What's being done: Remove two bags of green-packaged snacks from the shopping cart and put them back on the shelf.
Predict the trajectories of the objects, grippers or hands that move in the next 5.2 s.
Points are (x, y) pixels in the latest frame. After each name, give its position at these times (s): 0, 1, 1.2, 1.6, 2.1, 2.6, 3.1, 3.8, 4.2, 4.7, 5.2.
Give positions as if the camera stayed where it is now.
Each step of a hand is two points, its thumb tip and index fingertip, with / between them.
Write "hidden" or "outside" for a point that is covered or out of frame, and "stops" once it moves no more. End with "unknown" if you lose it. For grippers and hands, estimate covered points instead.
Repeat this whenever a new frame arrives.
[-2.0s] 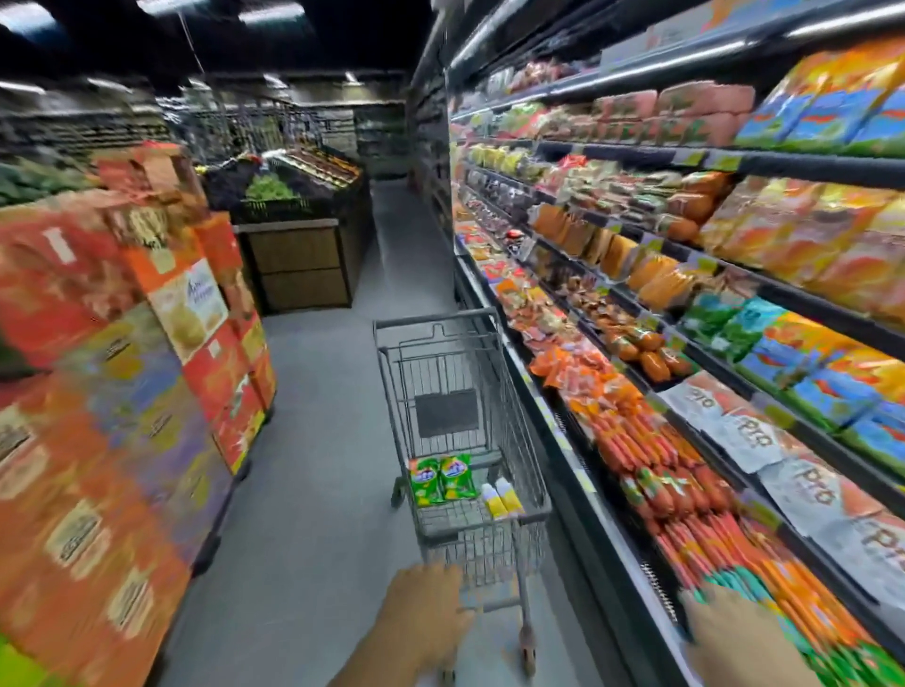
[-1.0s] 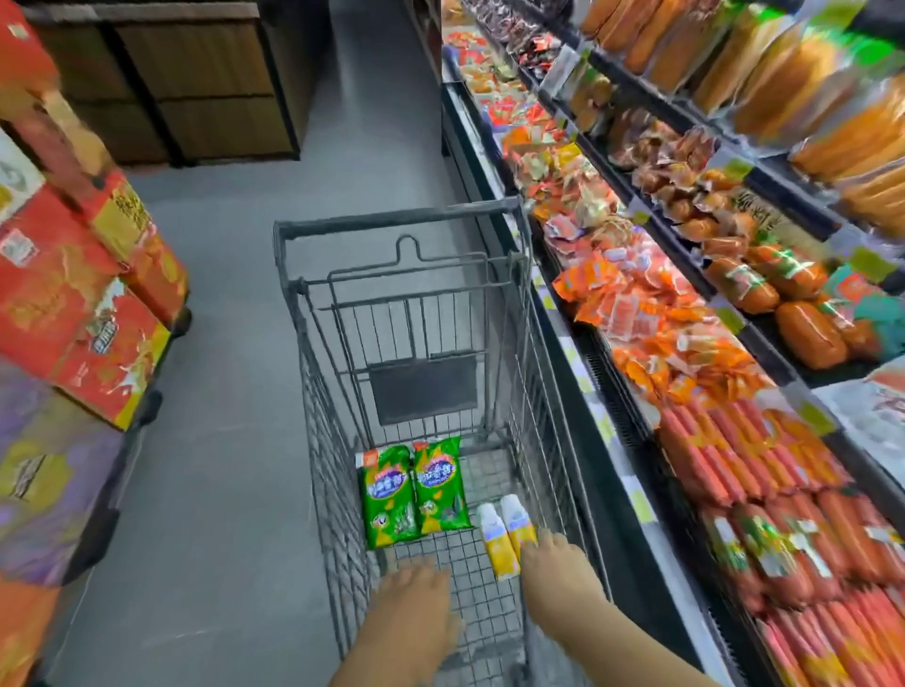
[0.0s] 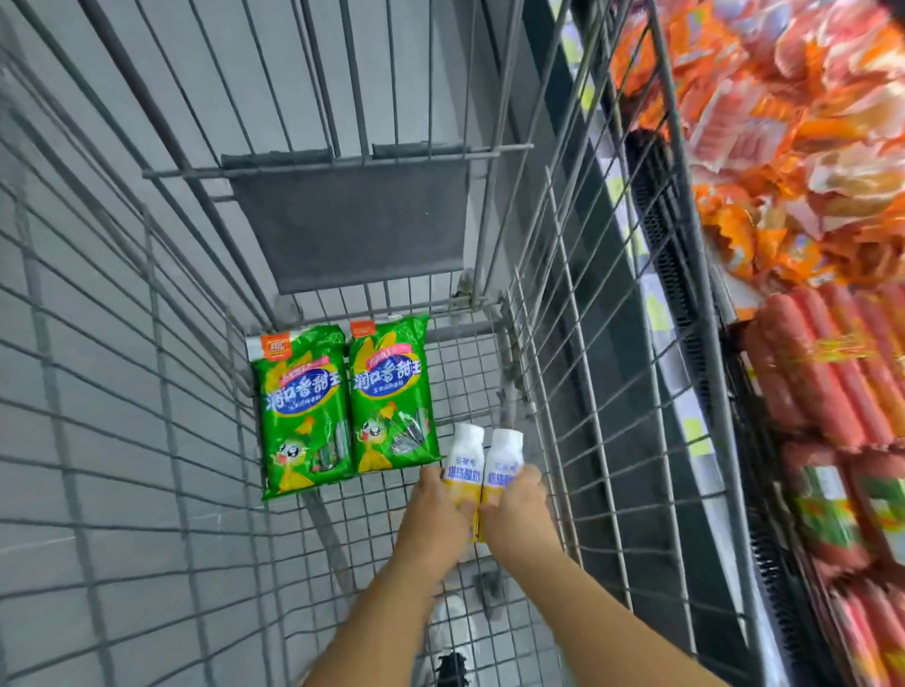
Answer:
white and yellow yogurt bottle: (464, 475) (306, 587) outside hidden hidden hidden hidden hidden hidden hidden hidden
white and yellow yogurt bottle: (501, 479) (465, 585) outside hidden hidden hidden hidden hidden hidden hidden hidden
left hand: (470, 499)/(450, 478) outside/(291, 577) unknown
right hand: (489, 508)/(510, 484) (448, 666)/(487, 579) unknown

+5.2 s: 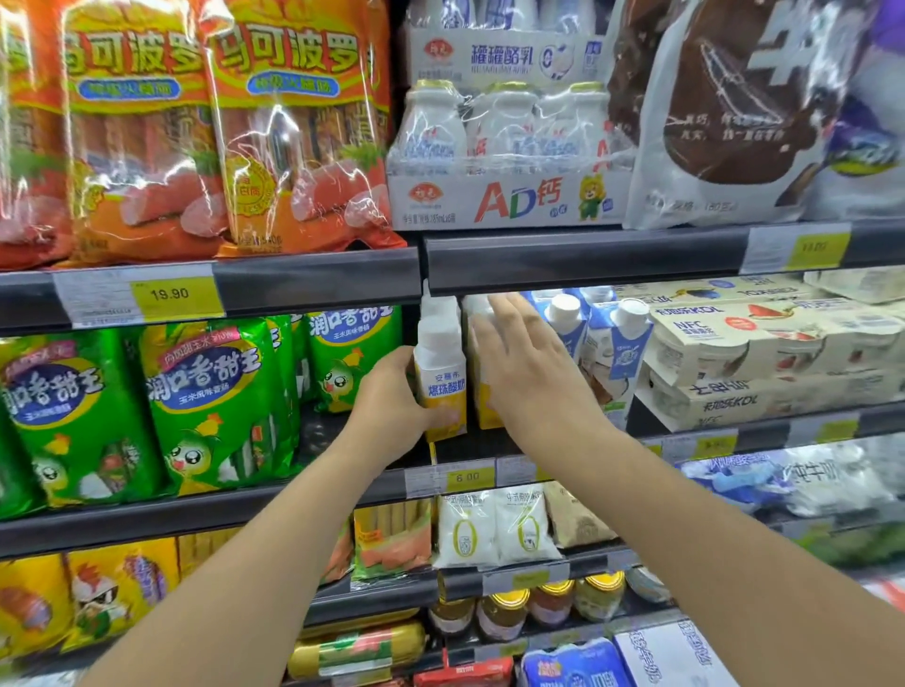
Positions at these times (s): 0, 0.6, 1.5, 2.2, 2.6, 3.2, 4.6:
white and yellow yogurt bottle: (441, 378) (437, 377) (439, 377) (435, 399) hidden hidden hidden
white and yellow yogurt bottle: (482, 375) (482, 382) (480, 382) (502, 402) hidden hidden hidden
left hand: (459, 418)/(434, 363) (457, 415)/(422, 369) (464, 413)/(429, 378) (262, 622)/(230, 534) outside unknown
right hand: (516, 395)/(486, 312) (483, 354)/(470, 329) (480, 416)/(471, 301) (375, 585)/(385, 487) outside unknown

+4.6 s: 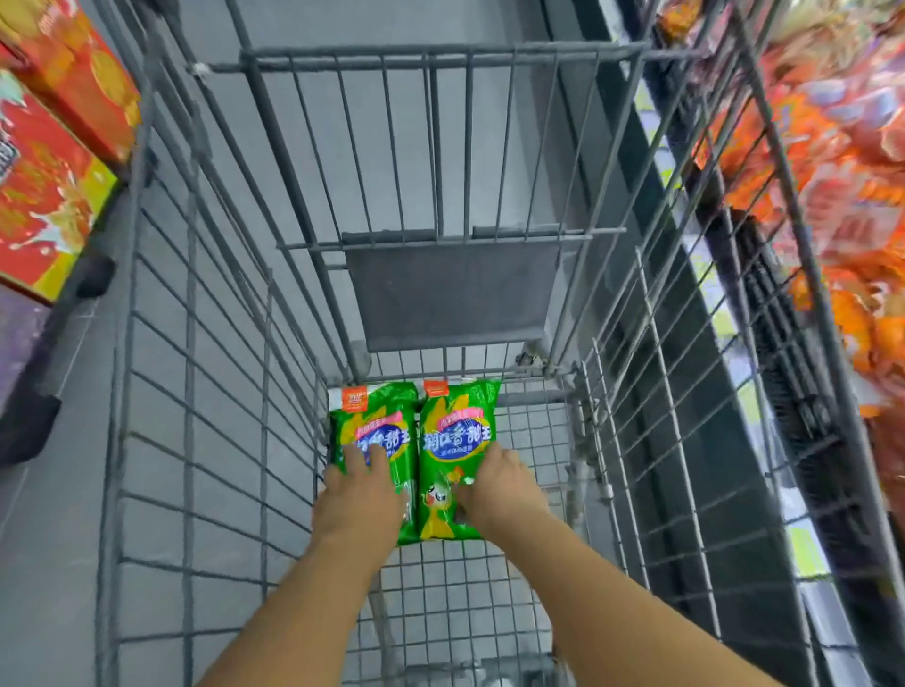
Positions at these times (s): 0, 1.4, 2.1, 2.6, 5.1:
green sausage snack bag: (375, 456) (376, 553) hidden hidden hidden
green sausage snack bag: (457, 456) (547, 561) hidden hidden hidden
left hand: (405, 489)/(370, 444) (399, 582)/(370, 547) unknown
right hand: (458, 483)/(492, 456) (516, 597)/(560, 555) unknown

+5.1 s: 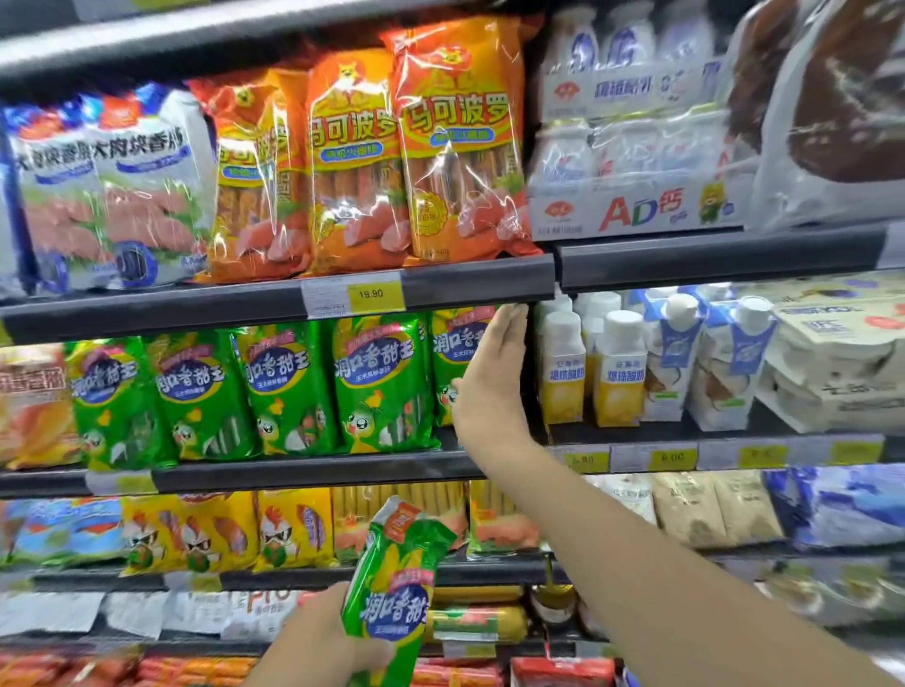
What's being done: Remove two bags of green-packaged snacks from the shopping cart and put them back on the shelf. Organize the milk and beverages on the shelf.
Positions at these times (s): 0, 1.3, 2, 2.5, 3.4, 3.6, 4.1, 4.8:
green sausage snack bag: (393, 602) (481, 381) (484, 378) (478, 377) stops
left hand: (401, 647)/(400, 610) (490, 363)/(451, 336) (459, 395)/(430, 330) (459, 403)/(426, 331) (512, 489)/(501, 445) (530, 503)/(519, 456) (673, 405)/(648, 341) (689, 335)/(658, 324)
right hand: (476, 380)/(513, 300) (495, 409)/(507, 358) (503, 409)/(528, 392) (504, 403)/(522, 399) (579, 452)/(588, 415) (644, 455)/(649, 405) (748, 379)/(777, 306) (725, 379)/(730, 298)

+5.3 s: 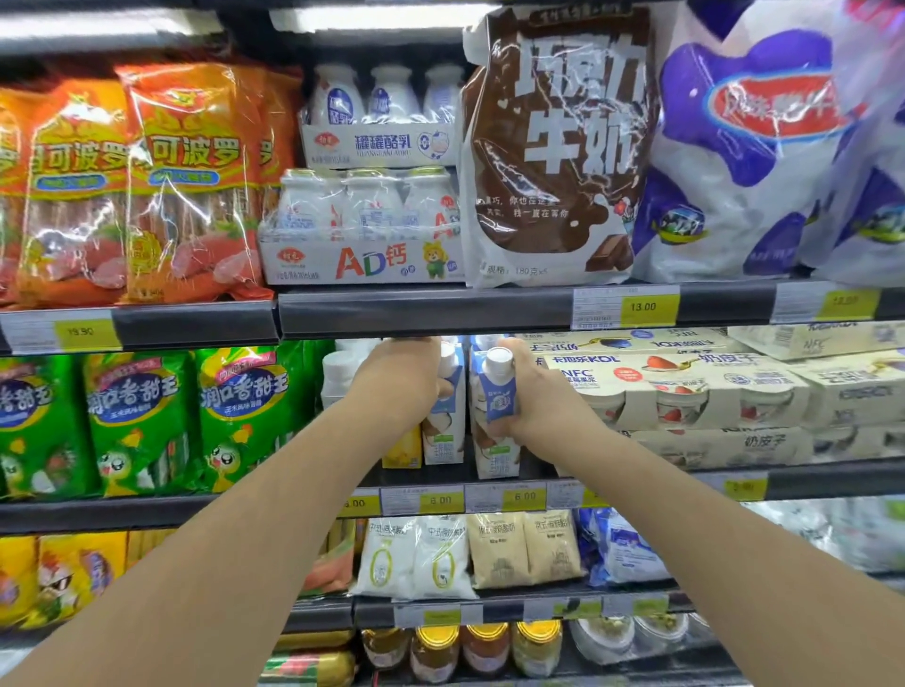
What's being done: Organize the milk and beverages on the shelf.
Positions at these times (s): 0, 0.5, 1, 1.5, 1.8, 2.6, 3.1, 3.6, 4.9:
white and yellow yogurt bottle: (339, 397) (339, 397) (339, 397) (339, 397) (339, 397) (349, 411) (347, 417) stops
white and yellow yogurt bottle: (404, 442) (404, 442) (404, 442) (404, 442) (404, 442) (389, 414) (390, 416) (390, 417) (397, 417)
blue and white drink carton: (445, 404) (447, 411) (444, 412) (422, 404) stops
blue and white drink carton: (495, 412) (496, 407) (495, 406) (471, 392) stops
left hand: (448, 382)/(423, 362) (449, 381)/(435, 367) (451, 382)/(433, 361) (351, 415)/(324, 335) (345, 403)/(332, 339) (361, 410)/(332, 344) (360, 426)/(328, 352) (348, 443)/(330, 413) (345, 449)/(329, 437)
right hand: (492, 431)/(498, 347) (496, 422)/(502, 345) (504, 418)/(504, 337) (422, 431)/(439, 361) (377, 406)/(374, 342) (395, 406)/(389, 369) (397, 407)/(387, 365) (391, 399)/(380, 371) (394, 489)/(403, 449)

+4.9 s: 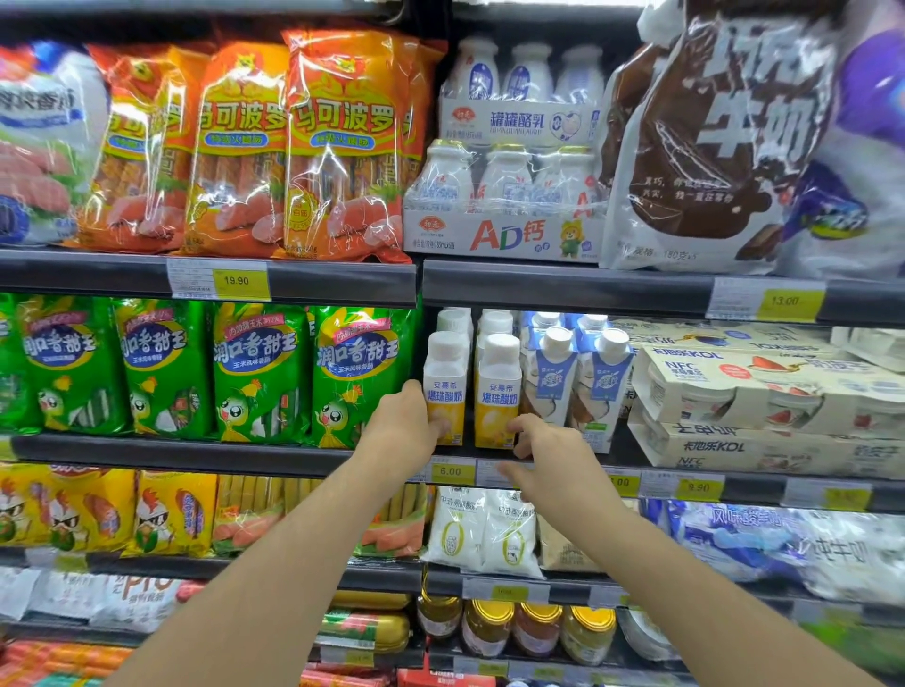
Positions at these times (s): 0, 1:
right hand: (499, 460)/(505, 424) (562, 439)/(573, 452)

